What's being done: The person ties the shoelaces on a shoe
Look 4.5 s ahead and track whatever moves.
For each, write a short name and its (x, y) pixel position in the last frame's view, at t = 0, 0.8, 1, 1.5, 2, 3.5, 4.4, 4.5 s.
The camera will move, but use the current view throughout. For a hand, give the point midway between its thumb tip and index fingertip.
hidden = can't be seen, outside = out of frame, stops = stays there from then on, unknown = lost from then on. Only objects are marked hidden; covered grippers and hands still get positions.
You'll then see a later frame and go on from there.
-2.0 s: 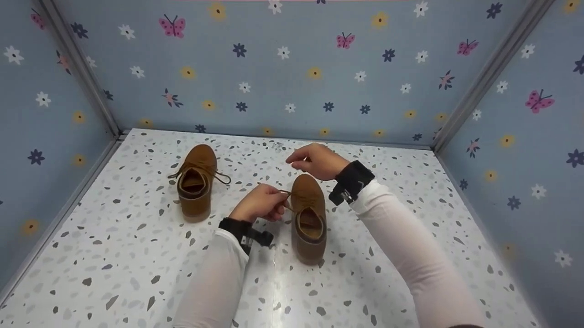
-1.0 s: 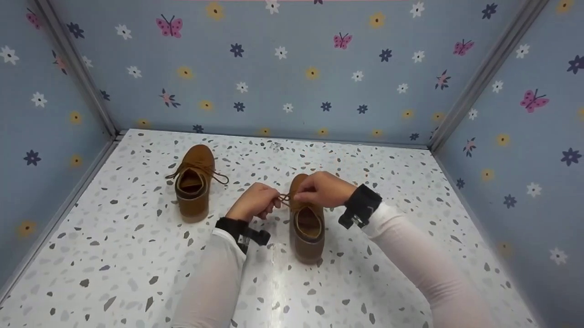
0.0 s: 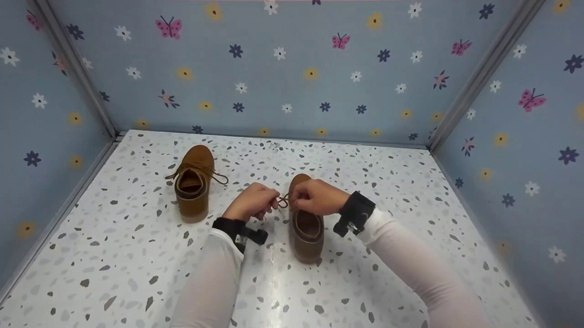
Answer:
brown shoelace: (287, 200) (289, 200) (290, 199) (293, 198) (295, 199) (302, 198) stops
left hand: (270, 197) (272, 189) (276, 193) (276, 192) (275, 188) (291, 185) (288, 177) (288, 176)
right hand: (289, 201) (296, 199) (298, 198) (300, 196) (309, 191) (308, 189) stops

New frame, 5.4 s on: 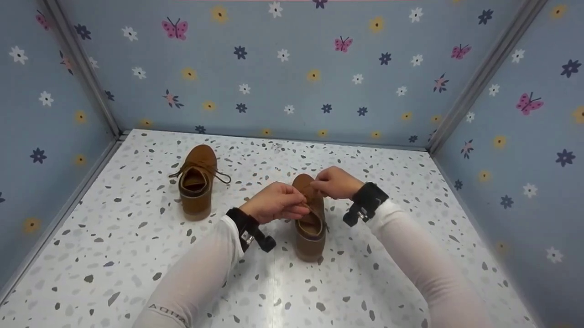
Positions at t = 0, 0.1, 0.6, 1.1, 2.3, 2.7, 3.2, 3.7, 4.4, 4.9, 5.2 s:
left hand: (298, 196) (297, 202) (290, 209) (287, 180) (295, 184) (296, 183) (294, 183) (295, 180) (293, 189) (290, 192) (289, 194)
right hand: (309, 185) (309, 185) (307, 184) (304, 185) (313, 179) (306, 203) (306, 203) (309, 201) (309, 196) (300, 194) (302, 197)

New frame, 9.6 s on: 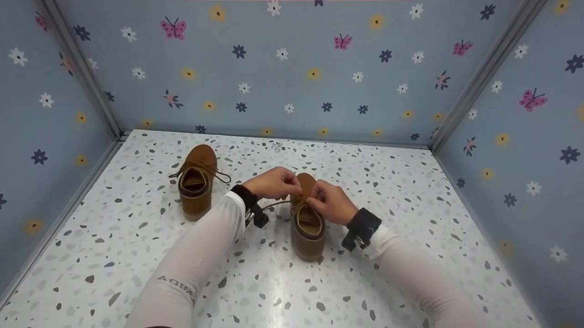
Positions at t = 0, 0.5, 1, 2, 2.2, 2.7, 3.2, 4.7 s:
right hand: (304, 196) (304, 196) (304, 196) (306, 198) (299, 212) (286, 212) (306, 199) (329, 196)

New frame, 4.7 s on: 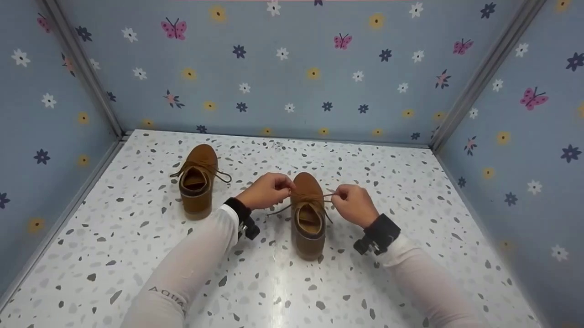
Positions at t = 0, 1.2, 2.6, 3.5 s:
left hand: (286, 187) (287, 191) (298, 171) (297, 180)
right hand: (329, 195) (328, 189) (332, 172) (337, 180)

